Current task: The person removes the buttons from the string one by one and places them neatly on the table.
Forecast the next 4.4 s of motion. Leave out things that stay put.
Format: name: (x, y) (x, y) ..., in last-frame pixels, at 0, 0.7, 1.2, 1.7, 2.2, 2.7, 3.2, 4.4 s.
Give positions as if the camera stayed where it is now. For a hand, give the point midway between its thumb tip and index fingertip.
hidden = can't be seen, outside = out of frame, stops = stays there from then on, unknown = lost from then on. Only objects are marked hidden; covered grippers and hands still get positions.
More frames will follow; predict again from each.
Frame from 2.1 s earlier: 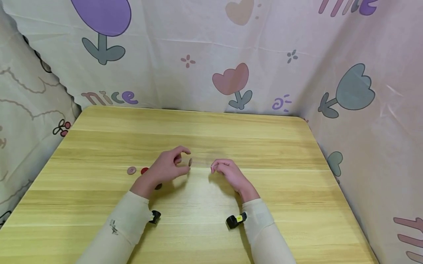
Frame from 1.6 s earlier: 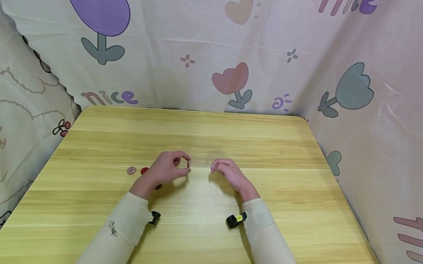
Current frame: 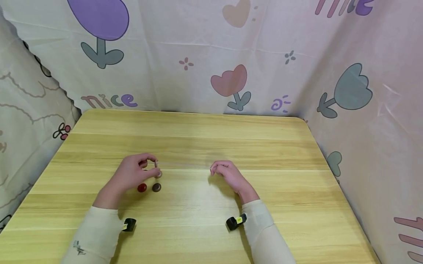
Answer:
pink button: (156, 164) (145, 164) (136, 169) (127, 180) (125, 185) (126, 186) stops
left hand: (153, 169) (141, 167) (131, 172) (121, 182) (121, 190) (121, 191) (122, 190) (122, 179)

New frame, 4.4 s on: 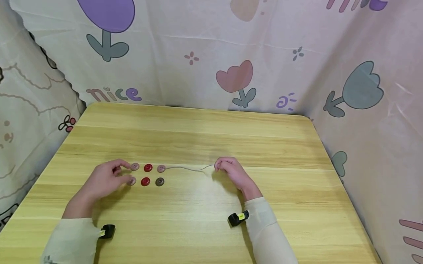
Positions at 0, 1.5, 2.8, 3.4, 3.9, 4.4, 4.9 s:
thin string: (189, 169) (202, 169) (209, 160) (208, 158) (208, 160) (206, 165) (207, 164)
left hand: (126, 173) (190, 161) (201, 163) (197, 159) (203, 163) stops
right hand: (214, 169) (212, 170) (212, 167) (209, 162) (208, 165) stops

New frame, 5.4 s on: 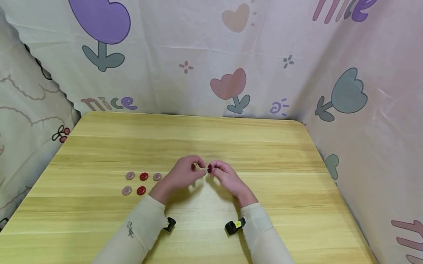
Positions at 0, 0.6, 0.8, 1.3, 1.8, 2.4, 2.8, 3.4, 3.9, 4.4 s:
dark maroon button: (210, 169) (208, 169) (208, 170) (206, 169) (197, 166) (187, 162) (182, 161) (172, 158) (164, 156) (157, 154)
thin string: (201, 168) (202, 168) (202, 168) (199, 170) (203, 169) (197, 166) (196, 165) (190, 164) (186, 163) (184, 162)
left hand: (200, 171) (201, 170) (202, 171) (203, 173) (193, 169) (182, 166) (177, 165) (167, 163) (159, 159) (151, 158)

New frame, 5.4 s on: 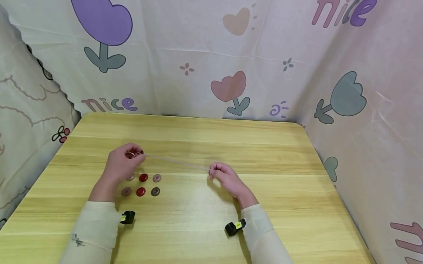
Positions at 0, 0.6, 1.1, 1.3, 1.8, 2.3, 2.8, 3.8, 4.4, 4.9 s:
dark maroon button: (142, 153) (130, 153) (129, 157) (129, 160) (134, 166) (139, 177) (146, 187) (153, 204) stops
thin string: (176, 162) (172, 162) (180, 172) (180, 172) (180, 171) (180, 171) (180, 171) (180, 172) (180, 172) (186, 175)
left hand: (137, 154) (125, 155) (123, 159) (124, 162) (128, 169) (134, 181) (141, 192) (148, 210) (150, 210) (150, 205)
right hand: (207, 174) (207, 174) (207, 174) (207, 174) (207, 174) (207, 173) (207, 173) (207, 173) (208, 174) (216, 179)

